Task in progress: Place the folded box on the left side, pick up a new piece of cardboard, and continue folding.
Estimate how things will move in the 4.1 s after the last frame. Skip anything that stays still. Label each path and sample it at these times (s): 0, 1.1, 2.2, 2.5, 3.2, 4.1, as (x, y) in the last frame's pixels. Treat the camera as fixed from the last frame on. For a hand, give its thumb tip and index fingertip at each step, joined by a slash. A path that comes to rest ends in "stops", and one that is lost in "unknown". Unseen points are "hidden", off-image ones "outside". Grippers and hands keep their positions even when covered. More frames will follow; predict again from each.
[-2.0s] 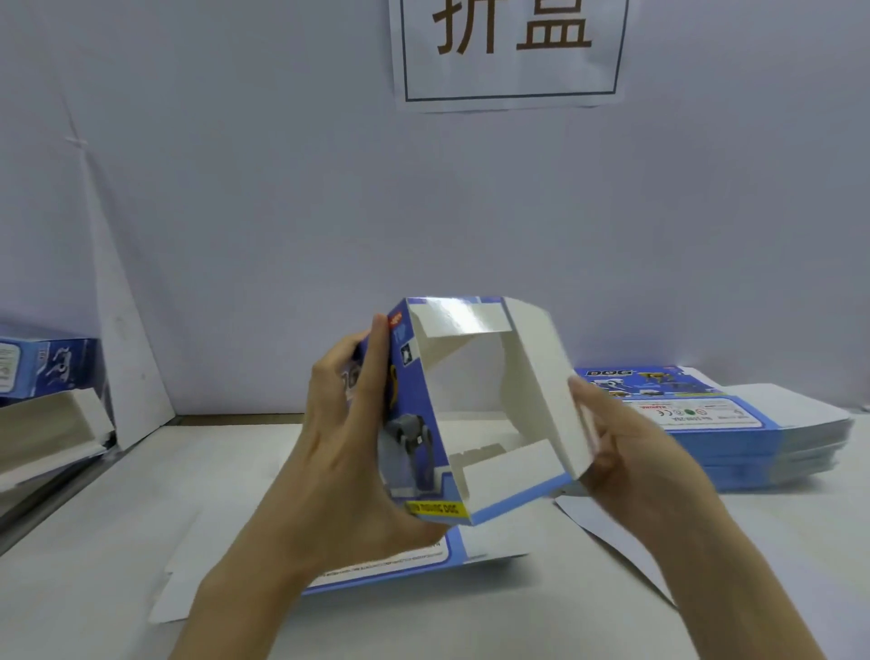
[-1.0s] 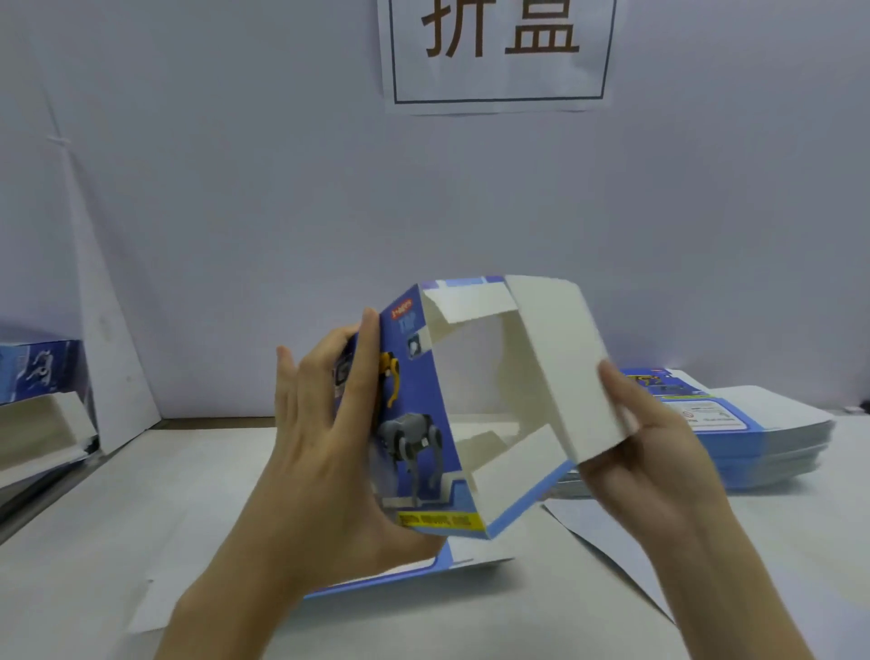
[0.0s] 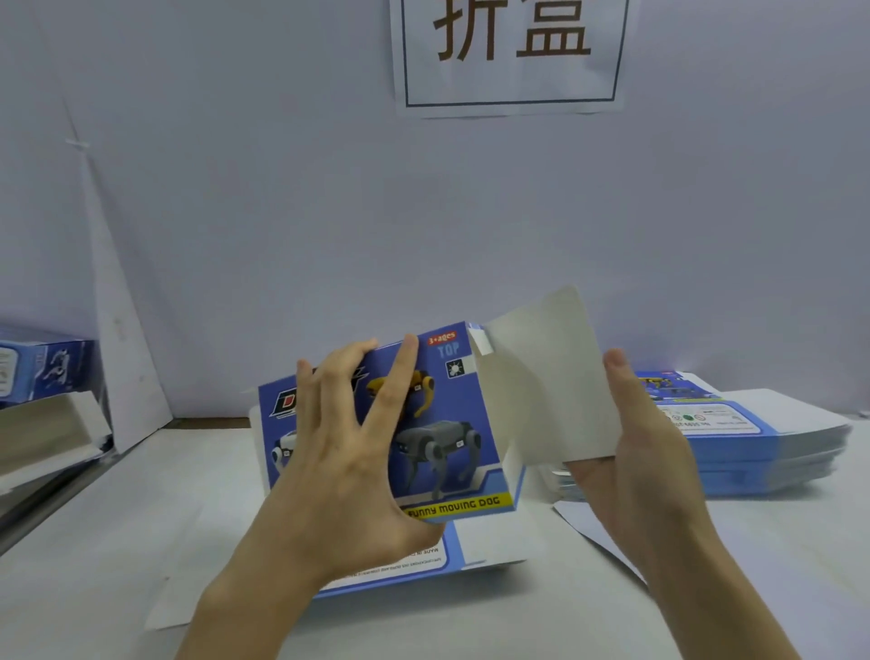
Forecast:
blue robot dog toy box: (394, 422) (400, 424) (394, 428) (385, 427) (376, 424) (458, 388)
left hand: (451, 513)/(409, 335) (439, 523)/(393, 327) (469, 504)/(412, 336) (475, 500)/(412, 332) (445, 496)/(390, 324) (465, 470)/(402, 328)
right hand: (616, 355)/(581, 351) (585, 369)/(559, 364) (515, 383)/(490, 341) (504, 392)/(492, 327) (429, 480)/(474, 329) (529, 432)/(522, 359)

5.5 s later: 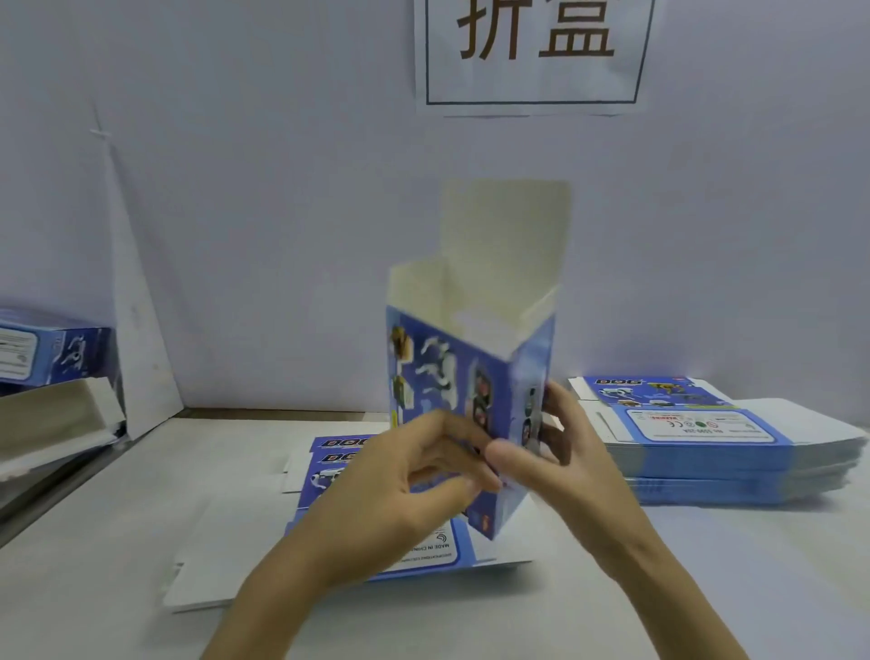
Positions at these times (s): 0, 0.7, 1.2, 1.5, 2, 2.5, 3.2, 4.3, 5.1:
blue robot dog toy box: (469, 401) (458, 465) (455, 499) (471, 524) (465, 531) (471, 533) (460, 534) (454, 537) (440, 525)
left hand: (475, 478)/(497, 455) (421, 416)/(433, 385) (386, 376)/(373, 415) (424, 380)/(396, 420) (439, 418)/(434, 449) (424, 423)/(435, 428) (429, 442)/(423, 423) (414, 420)/(365, 407) (367, 419)/(379, 433)
right hand: (488, 461)/(501, 381) (427, 482)/(557, 336) (521, 490)/(527, 354) (549, 399)/(516, 372) (518, 452)/(483, 423) (521, 465)/(492, 429) (512, 464)/(486, 432) (500, 434)/(526, 424) (525, 502)/(509, 471)

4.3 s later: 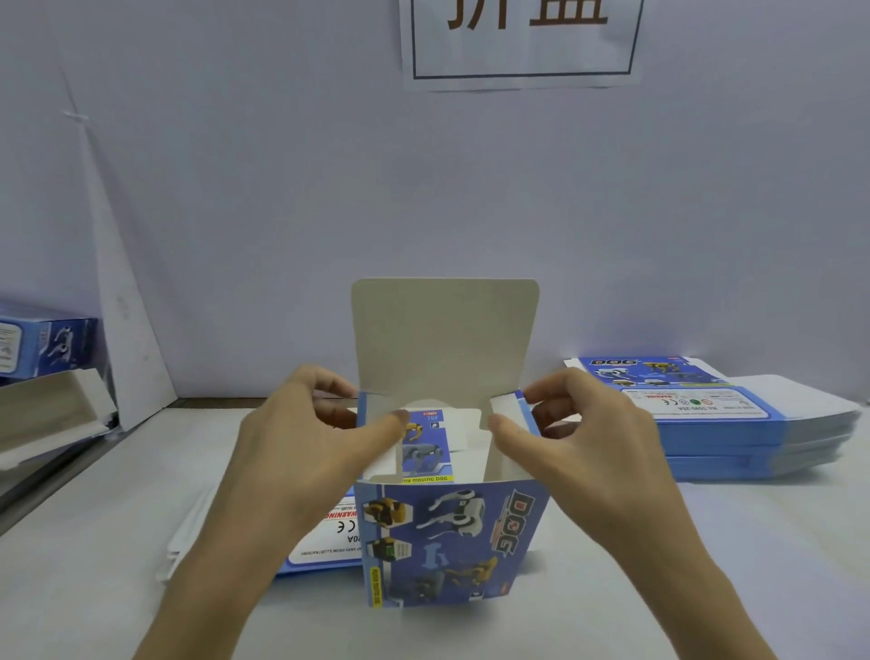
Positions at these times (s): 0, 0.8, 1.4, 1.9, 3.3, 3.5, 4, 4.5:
blue robot dog toy box: (446, 517) (432, 506) (423, 412) (417, 406) (413, 420) (425, 421) (419, 427) (421, 439)
left hand: (404, 402)/(355, 390) (357, 402)/(371, 416) (485, 496)/(359, 322) (428, 483)/(391, 326) (433, 482)/(373, 309) (454, 507)/(418, 337) (451, 508)/(415, 345) (466, 507)/(439, 360)
right hand: (491, 413)/(518, 403) (517, 481)/(502, 450) (506, 414)/(475, 375) (616, 344)/(593, 346) (542, 374)/(520, 362) (626, 350)/(626, 319) (598, 347)/(567, 321) (621, 329)/(592, 326)

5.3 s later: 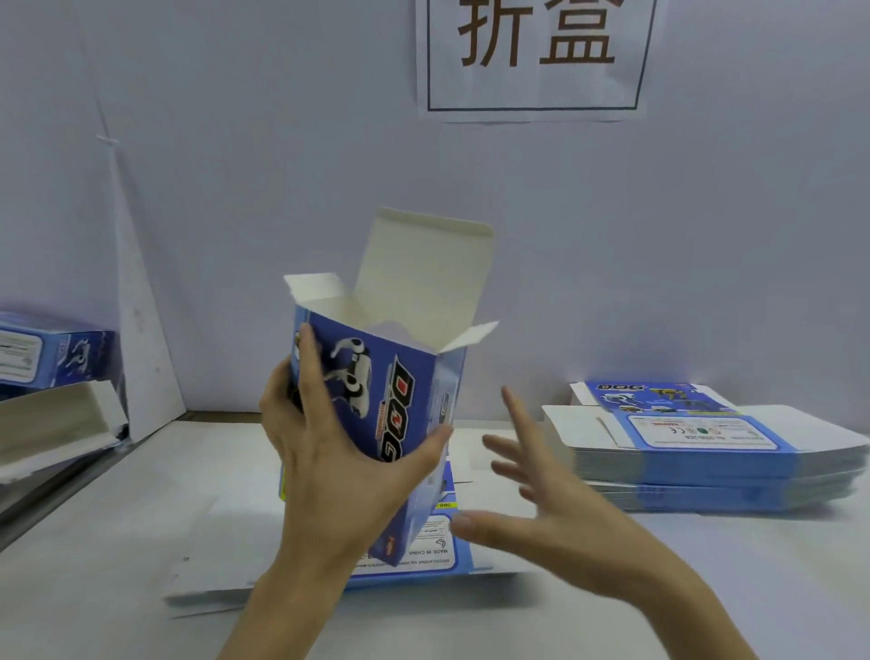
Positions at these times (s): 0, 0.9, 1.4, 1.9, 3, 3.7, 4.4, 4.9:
blue robot dog toy box: (381, 415) (459, 415) (445, 415) (436, 419) (379, 379) hidden hidden hidden
blue robot dog box blank: (428, 531) (428, 531) (428, 531) (428, 531) (428, 531) (381, 500) (382, 451) (394, 330)
left hand: (453, 448)/(308, 320) (416, 411)/(421, 422) (400, 404)/(418, 411) (392, 399)/(407, 403) (305, 408)/(326, 397) (393, 578)/(400, 480) (359, 446)/(378, 447) (312, 316)/(293, 260)
right hand: (451, 531)/(503, 372) (511, 439)/(510, 380) (505, 439)/(508, 375) (495, 446)/(504, 379) (494, 448)/(476, 402) (462, 506)/(458, 480) (541, 422)/(551, 392) (507, 357)/(510, 320)

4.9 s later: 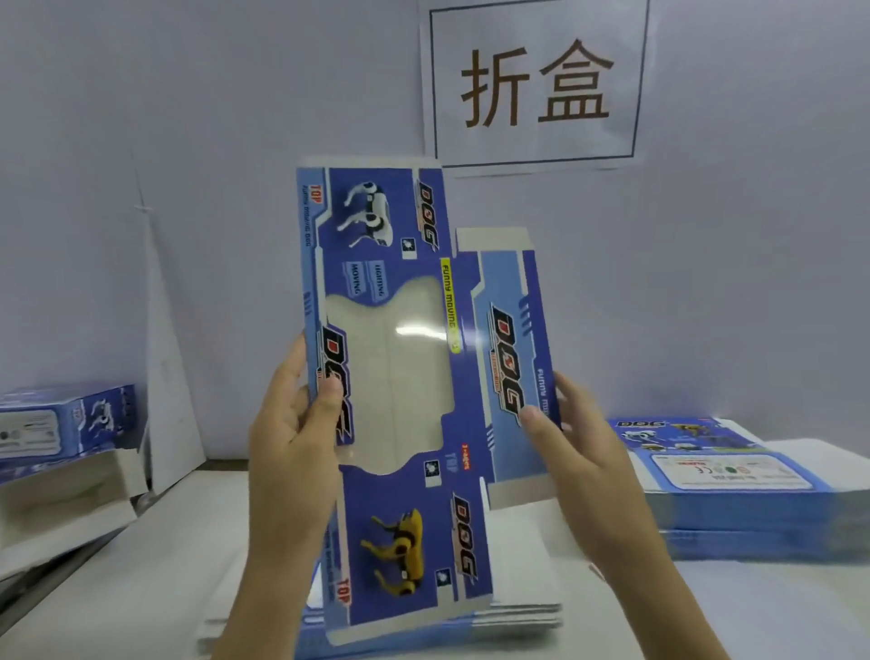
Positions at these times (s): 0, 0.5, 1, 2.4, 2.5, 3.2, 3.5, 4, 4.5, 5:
blue robot dog box blank: (415, 388) (434, 395) (465, 428) (496, 447) (489, 447) (434, 432) (446, 436) (461, 448) (519, 453) (511, 463)
left hand: (335, 375)/(317, 322) (368, 385)/(324, 325) (433, 455)/(390, 385) (415, 447)/(398, 401) (414, 437)/(388, 387) (489, 448)/(447, 392) (396, 438)/(389, 406) (455, 491)/(400, 375) (451, 465)/(417, 414) (489, 546)/(454, 416)
right hand: (525, 408)/(526, 371) (504, 420)/(527, 365) (497, 485)/(493, 465) (557, 446)/(547, 417) (557, 439)/(543, 415) (477, 475)/(479, 393) (518, 438)/(558, 368) (548, 415)/(531, 414) (646, 396)/(579, 389) (564, 441)/(541, 439)

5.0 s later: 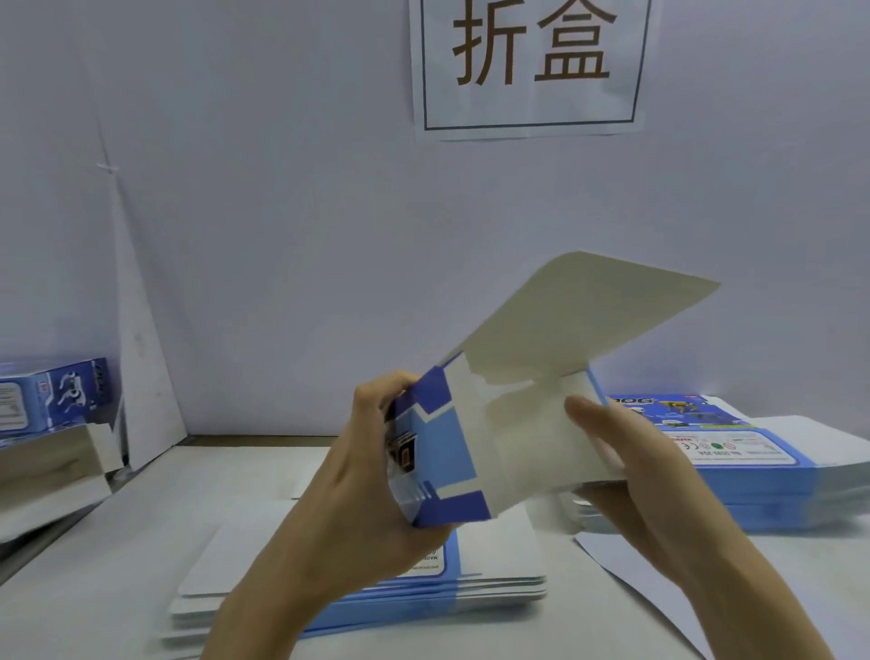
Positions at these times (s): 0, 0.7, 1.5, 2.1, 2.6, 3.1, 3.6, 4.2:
blue robot dog box blank: (496, 435) (491, 422) (503, 443) (487, 425) (465, 431) (473, 434) (442, 449) (431, 446)
left hand: (472, 520)/(436, 385) (443, 489)/(434, 360) (426, 540)/(445, 404) (437, 463)/(427, 363) (427, 449)/(439, 391) (396, 415)/(409, 425) (347, 423)/(368, 466) (351, 408)/(353, 419)
right hand: (552, 413)/(528, 411) (552, 413)/(550, 457) (572, 426)/(561, 474) (550, 425)/(555, 482) (526, 427)/(547, 483) (535, 412)/(549, 478) (504, 427)/(541, 470) (500, 450)/(497, 434)

